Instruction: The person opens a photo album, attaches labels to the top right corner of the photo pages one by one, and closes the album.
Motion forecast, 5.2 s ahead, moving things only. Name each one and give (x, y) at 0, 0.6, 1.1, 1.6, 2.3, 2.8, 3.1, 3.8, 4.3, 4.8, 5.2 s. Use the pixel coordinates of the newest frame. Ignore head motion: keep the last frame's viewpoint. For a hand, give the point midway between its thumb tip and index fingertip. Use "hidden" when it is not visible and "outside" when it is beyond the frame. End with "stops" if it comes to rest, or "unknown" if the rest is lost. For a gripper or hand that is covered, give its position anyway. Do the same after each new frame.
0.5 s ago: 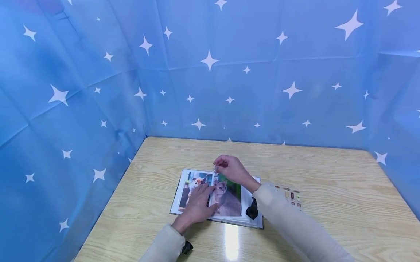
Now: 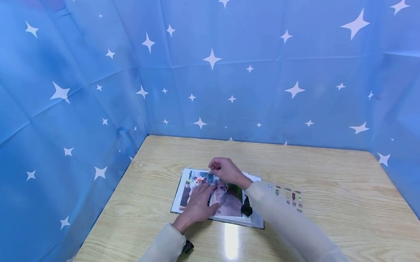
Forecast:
right hand: (215, 170) (213, 175) (211, 175) (211, 174) (214, 175) (216, 172) (216, 175) (217, 173) (218, 171) (234, 170) (260, 173)

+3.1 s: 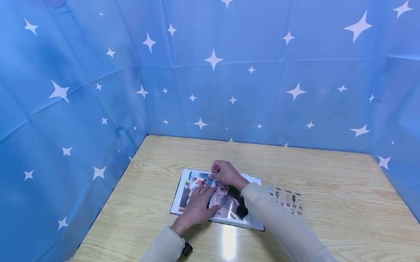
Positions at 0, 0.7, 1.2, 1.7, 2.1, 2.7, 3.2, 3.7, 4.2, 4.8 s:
clear sticker sheet: (285, 199) (285, 199) (285, 199) (285, 199) (285, 199) (285, 199) (285, 199) (290, 205) (291, 199) (295, 196)
right hand: (216, 176) (217, 174) (218, 172) (234, 171) (261, 175) (293, 188) (298, 197) (299, 197) (302, 195) (305, 185)

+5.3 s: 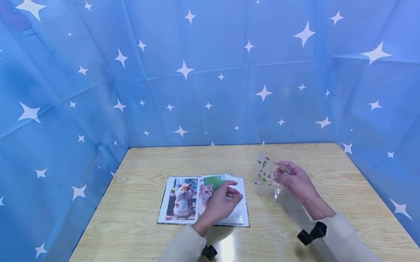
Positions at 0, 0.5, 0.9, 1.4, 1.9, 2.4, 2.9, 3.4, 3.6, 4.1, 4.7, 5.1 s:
clear sticker sheet: (270, 176) (262, 175) (251, 182) (246, 197) (243, 206) stops
left hand: (246, 190) (243, 179) (237, 175) (237, 176) (244, 180) (250, 187) stops
right hand: (280, 169) (275, 172) (268, 181) (266, 181) (250, 194) (256, 190) (256, 193) (258, 191) (259, 191) (260, 192) (261, 191) (264, 191)

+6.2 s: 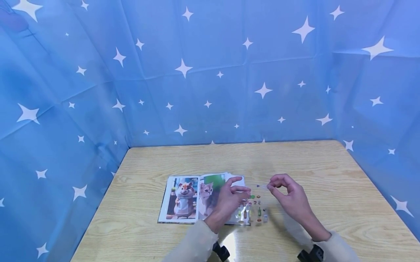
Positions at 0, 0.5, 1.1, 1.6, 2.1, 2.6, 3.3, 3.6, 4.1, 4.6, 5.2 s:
clear sticker sheet: (251, 207) (260, 209) (269, 208) (274, 209) (263, 207) stops
small label sticker with dark mark: (261, 186) (266, 187) (269, 187) (269, 188) (267, 188) (260, 188) (252, 186) (246, 185) (233, 180) (224, 178) (222, 178)
left hand: (251, 187) (256, 187) (261, 188) (258, 186) (255, 185) (233, 185) (222, 187) (227, 194) (230, 197) unknown
right hand: (275, 185) (278, 185) (279, 186) (280, 187) (277, 187) (269, 185) (261, 184) (254, 183) (239, 178) (230, 174) (227, 175)

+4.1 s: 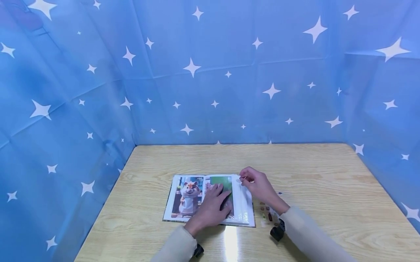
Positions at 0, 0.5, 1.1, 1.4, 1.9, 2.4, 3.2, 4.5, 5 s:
small label sticker with dark mark: (239, 180) (230, 178) (228, 178) (227, 178) hidden hidden (229, 179) stops
right hand: (245, 179) (236, 174) (233, 176) (232, 177) (231, 178) (231, 178) (235, 178) (235, 174) (236, 174)

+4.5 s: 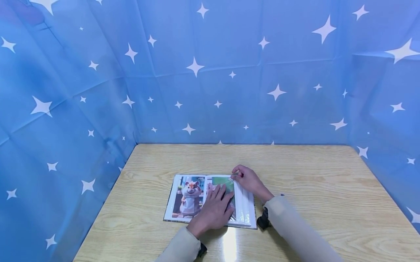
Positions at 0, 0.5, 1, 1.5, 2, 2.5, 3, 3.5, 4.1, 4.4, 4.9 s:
photo album: (210, 201) (210, 201) (210, 201) (210, 201) (210, 201) (210, 201) (210, 199) (214, 198) (226, 199) (230, 200) (230, 199)
left hand: (238, 200) (238, 199) (235, 196) (211, 189) (184, 187) (178, 185) (175, 183) (182, 180) (208, 178) (221, 179) (230, 182)
right hand: (237, 175) (238, 175) (239, 176) (240, 180) (242, 189) stops

